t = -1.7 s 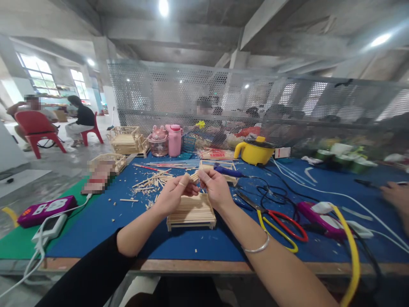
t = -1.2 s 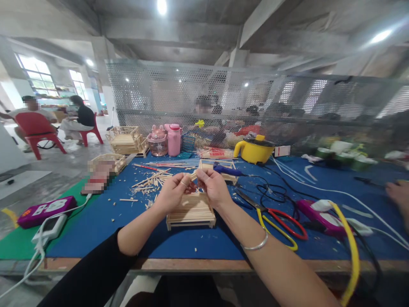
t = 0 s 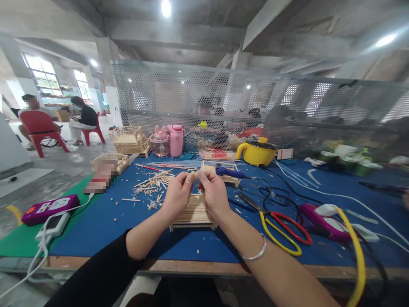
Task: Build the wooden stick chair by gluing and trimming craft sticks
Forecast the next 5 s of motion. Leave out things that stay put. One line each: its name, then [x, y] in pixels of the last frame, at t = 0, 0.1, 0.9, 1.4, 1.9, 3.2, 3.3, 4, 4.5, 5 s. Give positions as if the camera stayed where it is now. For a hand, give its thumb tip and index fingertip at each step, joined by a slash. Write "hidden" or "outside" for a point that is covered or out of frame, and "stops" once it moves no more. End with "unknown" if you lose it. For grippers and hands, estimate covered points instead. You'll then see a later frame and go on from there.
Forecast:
small bundle of short wooden sticks: [194, 175] [194, 175] [192, 174] [193, 174] [192, 177] [190, 175] [190, 175] [196, 186] [194, 190] [190, 183]
left hand: [194, 172]/[190, 187] [193, 171]/[190, 187] [190, 171]/[186, 187] [191, 174]/[184, 187] [189, 169]/[195, 182] [186, 169]/[183, 182] [187, 170]/[184, 183] [197, 186]/[191, 167] [197, 195]/[194, 169] [196, 184]/[190, 170]
right hand: [197, 171]/[199, 179] [197, 171]/[198, 179] [192, 176]/[187, 181] [195, 172]/[192, 177] [196, 173]/[197, 178] [204, 169]/[195, 178] [201, 171]/[194, 181] [196, 185]/[198, 187] [193, 188]/[195, 179] [190, 190]/[186, 176]

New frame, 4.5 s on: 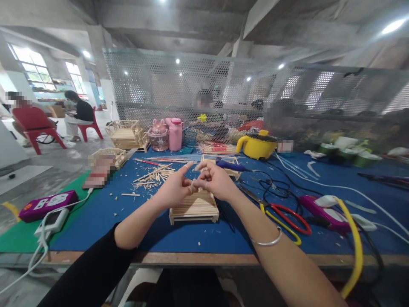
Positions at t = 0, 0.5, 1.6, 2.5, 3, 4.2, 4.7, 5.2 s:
small bundle of short wooden sticks: [194, 184] [191, 177] [192, 178] [192, 176] [192, 177] [191, 176] [192, 181] [193, 177]
left hand: [198, 188]/[194, 163] [197, 177]/[190, 164] [196, 178]/[192, 164] [198, 180]/[194, 166] [196, 179]/[185, 160] [192, 175]/[185, 162] [195, 183]/[197, 168] [183, 171]/[188, 162]
right hand: [193, 182]/[195, 173] [191, 184]/[187, 170] [190, 182]/[188, 174] [190, 184]/[185, 174] [190, 185]/[185, 174] [191, 184]/[189, 167] [185, 191]/[183, 176] [188, 186]/[187, 173]

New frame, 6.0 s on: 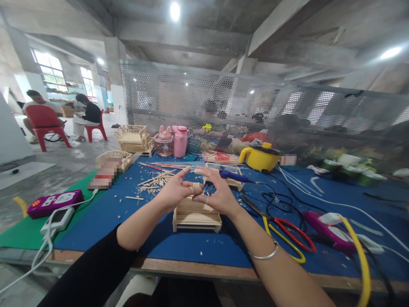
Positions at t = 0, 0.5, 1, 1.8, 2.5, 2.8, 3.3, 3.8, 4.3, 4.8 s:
small bundle of short wooden sticks: [197, 188] [194, 197] [194, 197] [189, 177] [194, 183] [206, 181] [206, 186] [197, 176] [192, 178] [191, 180]
scissors with red and yellow handles: [272, 224] [272, 224] [272, 224] [274, 227] [213, 173] [228, 176] [230, 178] [230, 178] [211, 189] [211, 190]
left hand: [203, 188]/[190, 169] [194, 205]/[206, 183] [192, 201]/[207, 185] [193, 179]/[195, 177] [200, 177]/[194, 175] [213, 175]/[203, 172] [208, 182]/[203, 168] [204, 179]/[201, 175] [197, 180]/[196, 177] [195, 180]/[197, 177]
right hand: [192, 199]/[194, 172] [208, 183]/[208, 162] [220, 171]/[214, 162] [281, 236]/[269, 217] [200, 182]/[207, 167] [210, 179]/[214, 170] [209, 181]/[215, 171] [213, 178]/[219, 171] [202, 194]/[206, 180] [201, 194]/[205, 180]

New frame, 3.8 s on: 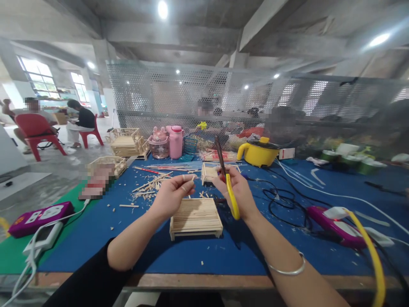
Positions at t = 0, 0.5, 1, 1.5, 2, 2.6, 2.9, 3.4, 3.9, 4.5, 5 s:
small bundle of short wooden sticks: [192, 178] [187, 181] [187, 182] [188, 184] stops
scissors with red and yellow handles: [227, 180] [208, 192] [207, 193] [207, 194] [207, 193] [208, 194] stops
left hand: [199, 182]/[197, 177] [193, 183]/[191, 179] [191, 182]/[192, 179] [192, 185]/[194, 185] [190, 186]/[194, 183] [191, 185]/[195, 183] [191, 185]/[195, 186] stops
right hand: [209, 180]/[215, 171] [199, 197]/[202, 182] [199, 197]/[201, 182] [197, 199]/[199, 181] [197, 199]/[199, 178] [195, 200]/[197, 180] [196, 200]/[199, 180] [197, 199]/[200, 179] [195, 201]/[197, 180] [196, 200]/[198, 180] [200, 197]/[201, 182]

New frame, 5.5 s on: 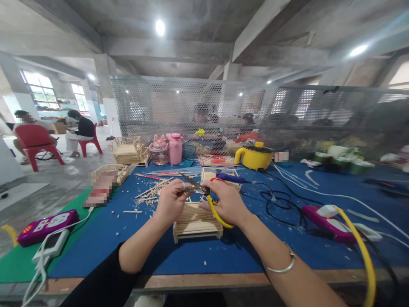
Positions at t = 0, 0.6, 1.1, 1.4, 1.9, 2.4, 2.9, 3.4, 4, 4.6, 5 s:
small bundle of short wooden sticks: [187, 189] [188, 189] [188, 190] [190, 189] [187, 189] [188, 190] [188, 190] [190, 181] [189, 189] stops
left hand: [189, 190]/[195, 190] [190, 190]/[194, 192] [192, 190]/[194, 194] [190, 188]/[195, 191] [190, 190]/[196, 190] [189, 191]/[195, 191] [191, 190]/[194, 194] [191, 185]/[194, 182] [193, 190]/[194, 187] stops
right hand: [199, 203]/[201, 186] [200, 204]/[199, 187] [199, 203]/[199, 186] [198, 202]/[199, 189] [197, 205]/[198, 186] [198, 205]/[199, 186] [199, 203]/[200, 186] [201, 195]/[203, 185] [197, 203]/[199, 183] stops

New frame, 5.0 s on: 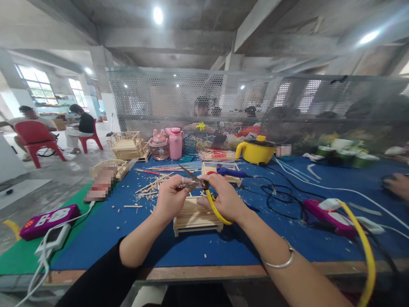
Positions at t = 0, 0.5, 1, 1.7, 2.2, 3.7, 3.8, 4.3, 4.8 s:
scissors with red and yellow handles: [208, 190] [209, 191] [222, 178] [218, 179] [216, 180] [207, 189] stops
left hand: [190, 186]/[196, 184] [192, 185]/[195, 188] [194, 194]/[195, 200] [194, 205]/[199, 210] [196, 202]/[200, 205] [194, 183]/[195, 182] [194, 183]/[195, 182] [192, 186]/[195, 183] [186, 188]/[196, 182]
right hand: [197, 200]/[197, 179] [198, 198]/[200, 179] [211, 179]/[211, 172] [208, 181]/[209, 175] [207, 183]/[208, 177] [196, 198]/[198, 181] stops

